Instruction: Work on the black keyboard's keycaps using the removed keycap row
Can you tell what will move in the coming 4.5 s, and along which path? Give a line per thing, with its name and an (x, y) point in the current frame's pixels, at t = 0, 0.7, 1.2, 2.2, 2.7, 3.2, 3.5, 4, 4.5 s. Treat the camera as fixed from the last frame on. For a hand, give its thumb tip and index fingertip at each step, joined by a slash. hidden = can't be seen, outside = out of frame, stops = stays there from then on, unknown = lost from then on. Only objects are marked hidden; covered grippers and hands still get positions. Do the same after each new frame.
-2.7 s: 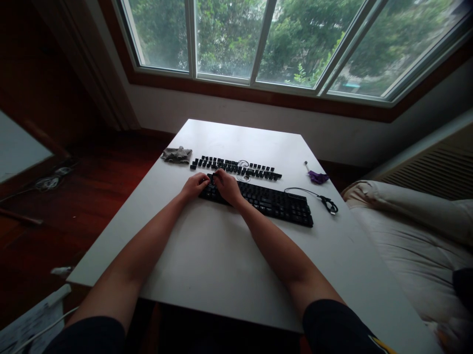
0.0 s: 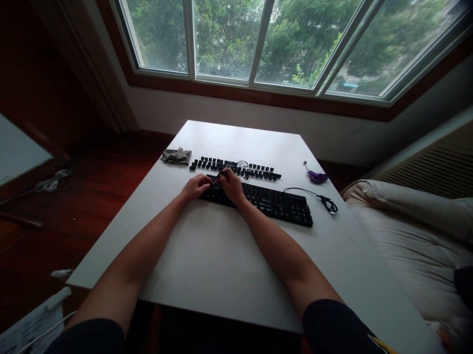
black keycap: (214, 183) (213, 182) (213, 182) (213, 182) (212, 180) (201, 175) (200, 175) (202, 176) (198, 177)
left hand: (209, 185)/(212, 183) (210, 186)/(212, 183) (211, 185)/(213, 181) (211, 184)/(215, 179) (212, 183)/(214, 182) (203, 178)/(205, 175) (203, 177)/(204, 171) (204, 179)/(205, 175) (200, 179)/(200, 176)

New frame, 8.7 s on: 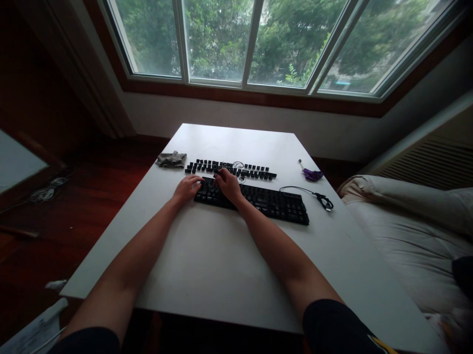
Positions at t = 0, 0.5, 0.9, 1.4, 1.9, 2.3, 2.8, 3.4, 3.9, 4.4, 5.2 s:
black keycap: hidden hidden hidden hidden (222, 180) (214, 182) (212, 183) (213, 183) (212, 182) (211, 181) (191, 178)
left hand: (200, 185)/(205, 181) (204, 188)/(207, 182) (209, 196)/(212, 183) (212, 202)/(214, 184) (211, 199)/(214, 185) (211, 190)/(212, 183) (209, 189)/(210, 184) (210, 189)/(213, 182) (210, 189)/(216, 184) (212, 188)/(216, 185) (192, 180)/(194, 178)

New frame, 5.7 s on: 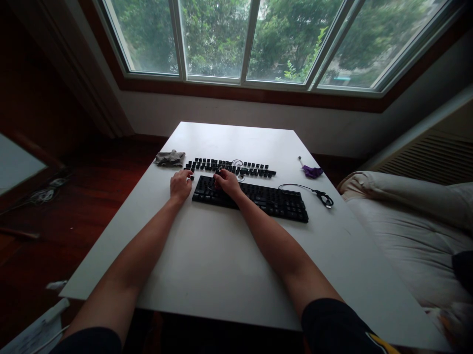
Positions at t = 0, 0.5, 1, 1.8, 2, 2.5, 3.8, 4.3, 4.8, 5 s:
left hand: (189, 180)/(194, 174) (193, 182)/(196, 172) (192, 183)/(200, 175) (208, 192)/(209, 188) (209, 196)/(210, 188) (210, 201)/(212, 187) (207, 185)/(210, 184) (210, 188)/(213, 181) stops
right hand: (214, 175)/(219, 178) (214, 175)/(219, 179) (213, 175)/(219, 179) (215, 176)/(219, 181) (215, 178)/(219, 181) (213, 185)/(217, 186) (214, 174)/(218, 177) stops

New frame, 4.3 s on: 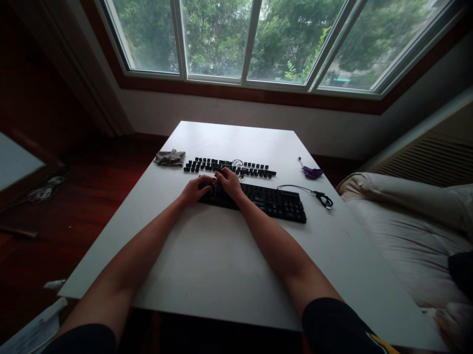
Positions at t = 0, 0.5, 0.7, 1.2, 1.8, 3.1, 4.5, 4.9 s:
black keycap: (213, 181) (213, 181) (212, 181) (191, 178) (192, 177) (201, 173) stops
left hand: (211, 188)/(213, 181) (209, 188)/(215, 183) (212, 188)/(216, 183) (192, 180)/(195, 177) (192, 180)/(194, 174) (191, 183)/(200, 176) (201, 180)/(204, 175) (202, 180)/(206, 175)

